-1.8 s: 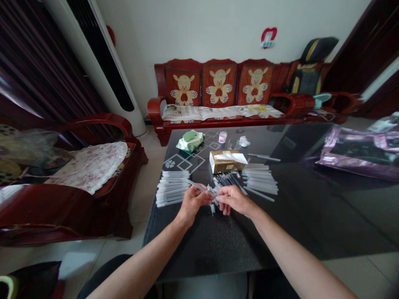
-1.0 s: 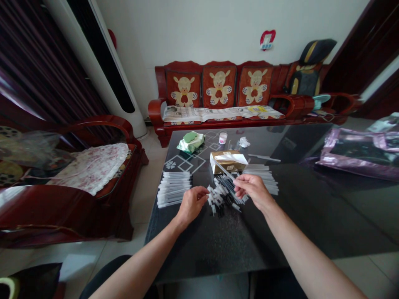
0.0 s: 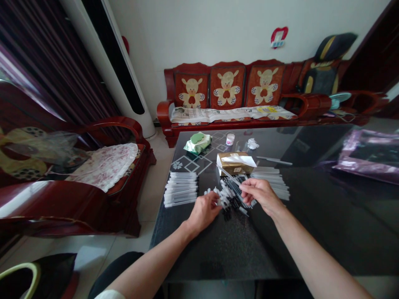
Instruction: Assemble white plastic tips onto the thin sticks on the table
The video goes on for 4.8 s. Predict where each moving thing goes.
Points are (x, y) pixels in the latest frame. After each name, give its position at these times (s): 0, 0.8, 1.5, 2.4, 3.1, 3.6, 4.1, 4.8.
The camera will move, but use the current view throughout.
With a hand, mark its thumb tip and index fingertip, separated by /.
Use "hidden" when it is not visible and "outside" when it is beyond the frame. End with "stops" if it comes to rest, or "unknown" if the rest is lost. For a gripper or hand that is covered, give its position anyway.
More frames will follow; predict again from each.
translucent white pen barrel: (235, 181) (220, 191) (218, 192) (217, 193) (219, 194) (198, 176) (185, 174) hidden
small white plastic cap: hidden (201, 184) (203, 186) (205, 189) (208, 192) hidden hidden hidden
left hand: (220, 207)/(221, 201) (203, 182)/(201, 183) (205, 183)/(206, 183) (205, 184)/(208, 188) (210, 188)/(211, 190) (189, 180)/(190, 179) (176, 176)/(178, 175) (190, 177)/(193, 172)
right hand: (240, 186)/(242, 190) (235, 198)/(237, 200) (229, 199)/(232, 204) (223, 197)/(226, 209) (226, 195)/(227, 205) (234, 189)/(233, 193) (235, 190)/(233, 194) (272, 190)/(270, 191)

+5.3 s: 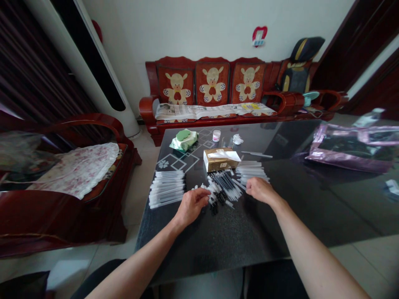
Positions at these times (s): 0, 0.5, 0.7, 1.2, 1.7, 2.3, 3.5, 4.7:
translucent white pen barrel: (245, 189) (208, 200) (203, 195) (204, 196) (198, 191) (183, 179) (190, 184) (203, 188)
thin black pen refill: hidden hidden hidden hidden (235, 185) (225, 202) (221, 204) hidden
left hand: (210, 198)/(212, 194) (210, 195)/(210, 200) (206, 190)/(206, 194) (206, 192)/(205, 194) (198, 186)/(198, 188) (182, 177)/(183, 177) (191, 181)/(191, 182) (197, 186)/(200, 186)
right hand: (249, 190)/(248, 192) (213, 203)/(214, 203) (233, 186)/(232, 189) (245, 189)/(243, 190) (243, 190)/(243, 192) (232, 206)/(231, 206) (229, 207)/(228, 208) unknown

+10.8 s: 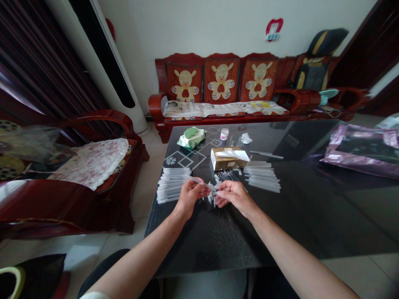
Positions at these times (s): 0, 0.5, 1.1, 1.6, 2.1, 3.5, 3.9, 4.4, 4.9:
translucent white pen barrel: (204, 184) (204, 183) (204, 184) (204, 184) (204, 184) (205, 185) (204, 184) (205, 185) (221, 176)
right hand: (216, 193)/(218, 191) (217, 189)/(219, 191) (218, 185)/(217, 193) (218, 186)/(217, 193) (218, 188)/(217, 191) (218, 186)/(219, 195) (218, 187)/(218, 197) (218, 187)/(216, 198) (226, 182)/(225, 186)

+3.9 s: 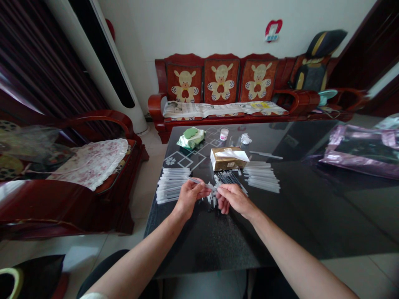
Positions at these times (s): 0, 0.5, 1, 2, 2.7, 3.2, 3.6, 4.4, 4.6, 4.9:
translucent white pen barrel: (204, 184) (204, 185) (221, 176) (216, 178) (208, 183) (208, 185) (209, 187) stops
small white plastic cap: hidden hidden hidden hidden (188, 175) (189, 176) (192, 177) (200, 183) stops
left hand: (205, 182)/(203, 183) (206, 183)/(204, 183) (201, 187)/(203, 187) (204, 197)/(206, 193) (193, 178)/(191, 174) (192, 177)/(191, 175) (197, 179)/(196, 175) (201, 179)/(204, 182) stops
right hand: (217, 187)/(217, 197) (217, 187)/(215, 198) (226, 182)/(225, 186) (223, 185)/(223, 189) (221, 191)/(220, 195) (221, 192)/(220, 197) (217, 193)/(217, 198) (214, 194)/(214, 197) (214, 195)/(215, 197) (214, 194)/(217, 203)

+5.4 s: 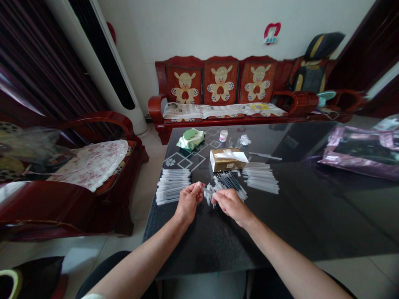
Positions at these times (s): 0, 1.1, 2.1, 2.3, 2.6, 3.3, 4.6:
translucent white pen barrel: (209, 190) (176, 171) hidden hidden hidden hidden hidden
translucent white pen barrel: hidden hidden hidden hidden hidden (256, 188) (197, 182)
left hand: (202, 183)/(205, 186) (166, 173)/(166, 172) (184, 175)/(186, 171) (196, 185)/(200, 181) (197, 187)/(201, 185) (198, 187)/(201, 186) (202, 185)/(201, 182)
right hand: (214, 193)/(213, 204) (219, 190)/(218, 197) (237, 185)/(235, 187) (259, 180)/(257, 181) (264, 188)/(261, 189) (264, 190)/(261, 192) (237, 192)/(237, 194)

